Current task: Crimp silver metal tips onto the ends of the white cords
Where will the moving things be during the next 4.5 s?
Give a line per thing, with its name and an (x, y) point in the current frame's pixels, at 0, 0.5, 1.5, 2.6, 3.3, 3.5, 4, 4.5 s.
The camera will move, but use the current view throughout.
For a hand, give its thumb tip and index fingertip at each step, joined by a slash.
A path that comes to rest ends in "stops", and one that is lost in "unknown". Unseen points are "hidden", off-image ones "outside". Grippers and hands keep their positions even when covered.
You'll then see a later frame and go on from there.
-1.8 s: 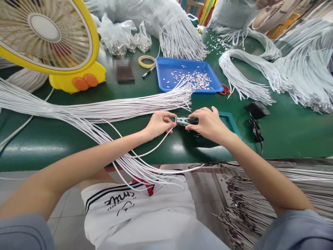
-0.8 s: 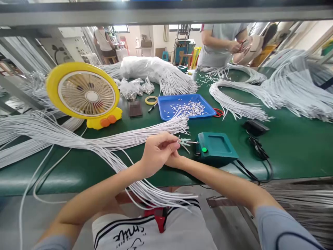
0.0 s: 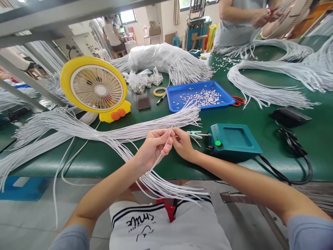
white cord: (158, 160) (165, 161) hidden hidden hidden hidden hidden hidden
left hand: (175, 132)/(174, 136) (179, 139)/(174, 138) (189, 175)/(194, 179) outside/(205, 235) (186, 204)/(184, 185) (175, 202)/(175, 188) (148, 155)/(150, 155) (144, 133)/(143, 136)
right hand: (170, 134)/(168, 136) (170, 136)/(164, 133) (168, 136)/(163, 137) (167, 137)/(161, 139) (167, 137)/(161, 138) (168, 136)/(163, 138) (168, 137)/(162, 139) (164, 145)/(159, 148)

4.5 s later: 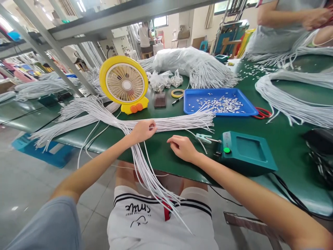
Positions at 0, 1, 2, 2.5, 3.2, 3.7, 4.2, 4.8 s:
white cord: hidden (194, 157) (161, 159) stops
left hand: (156, 128)/(155, 131) (189, 155)/(187, 165) (177, 135)/(176, 141) (173, 130)/(177, 132) (176, 139)/(175, 139) stops
right hand: (173, 143)/(167, 144) (172, 143)/(171, 145) (174, 131)/(176, 135) (179, 128)/(181, 127) (175, 133)/(175, 129) (178, 128)/(176, 129) (177, 132)/(178, 134) (178, 131)/(177, 132)

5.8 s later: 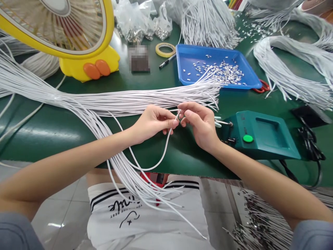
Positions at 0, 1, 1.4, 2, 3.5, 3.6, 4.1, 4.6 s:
right hand: (184, 111)/(179, 108) (180, 115)/(183, 99) (181, 116)/(181, 104) (177, 116)/(181, 105) (185, 112)/(183, 116) (183, 111)/(178, 113) (181, 114)/(177, 121) (181, 116)/(182, 123)

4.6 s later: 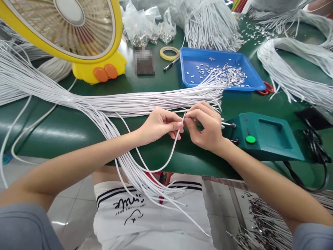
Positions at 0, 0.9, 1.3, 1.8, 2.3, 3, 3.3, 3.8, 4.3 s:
white cord: (164, 166) (161, 163) (161, 165) (159, 159) (171, 160) (171, 157) (173, 156) (177, 160) (173, 158)
left hand: (187, 126)/(183, 130) (182, 114)/(179, 118) (186, 119)/(180, 123) (177, 116)/(179, 118) (200, 133)/(205, 122) (204, 130)/(203, 122) (204, 129)/(202, 121) (210, 133)/(205, 123) (204, 132)/(203, 122)
right hand: (185, 118)/(186, 124) (185, 112)/(178, 103) (184, 114)/(179, 118) (190, 116)/(188, 119) (221, 126)/(220, 124) (220, 129)/(220, 130) (220, 130)/(219, 131) (209, 127)/(203, 126) (217, 128)/(218, 121)

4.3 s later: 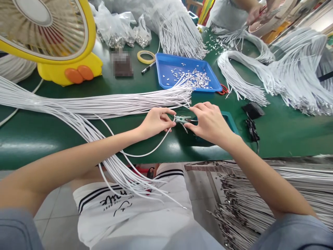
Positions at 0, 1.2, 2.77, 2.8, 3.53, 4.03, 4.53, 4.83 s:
white cord: hidden hidden hidden hidden hidden (172, 123) (156, 157) (149, 146)
mint green clip: (183, 119) (190, 116) stops
left hand: (177, 124)/(177, 117) (176, 125)/(177, 117) (203, 149)/(192, 155) (207, 163)/(195, 167) (139, 111)/(139, 114) (155, 124)/(156, 126) (178, 137)/(171, 143) (161, 109)/(162, 108)
right hand: (188, 121)/(189, 116) (197, 113)/(192, 112) unknown

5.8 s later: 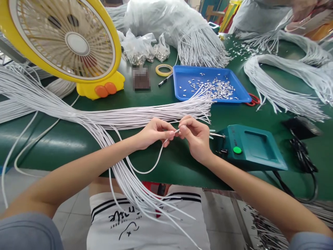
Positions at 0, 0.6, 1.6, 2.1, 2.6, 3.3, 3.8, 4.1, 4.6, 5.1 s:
left hand: (180, 135)/(177, 137) (180, 137)/(175, 139) (176, 132)/(178, 136) (176, 133)/(179, 137) (177, 131)/(175, 132) (179, 139)/(176, 137) (181, 143)/(177, 137) (182, 143)/(176, 135) (181, 139)/(176, 135) (180, 138)/(177, 134)
right hand: (180, 125)/(180, 131) (173, 131)/(176, 134) (190, 117)/(187, 117) (178, 126)/(177, 130) (185, 122)/(184, 117) (176, 129)/(178, 126) (179, 125)/(183, 120) (178, 125)/(183, 120) (183, 126)/(184, 121) (177, 129)/(182, 124)

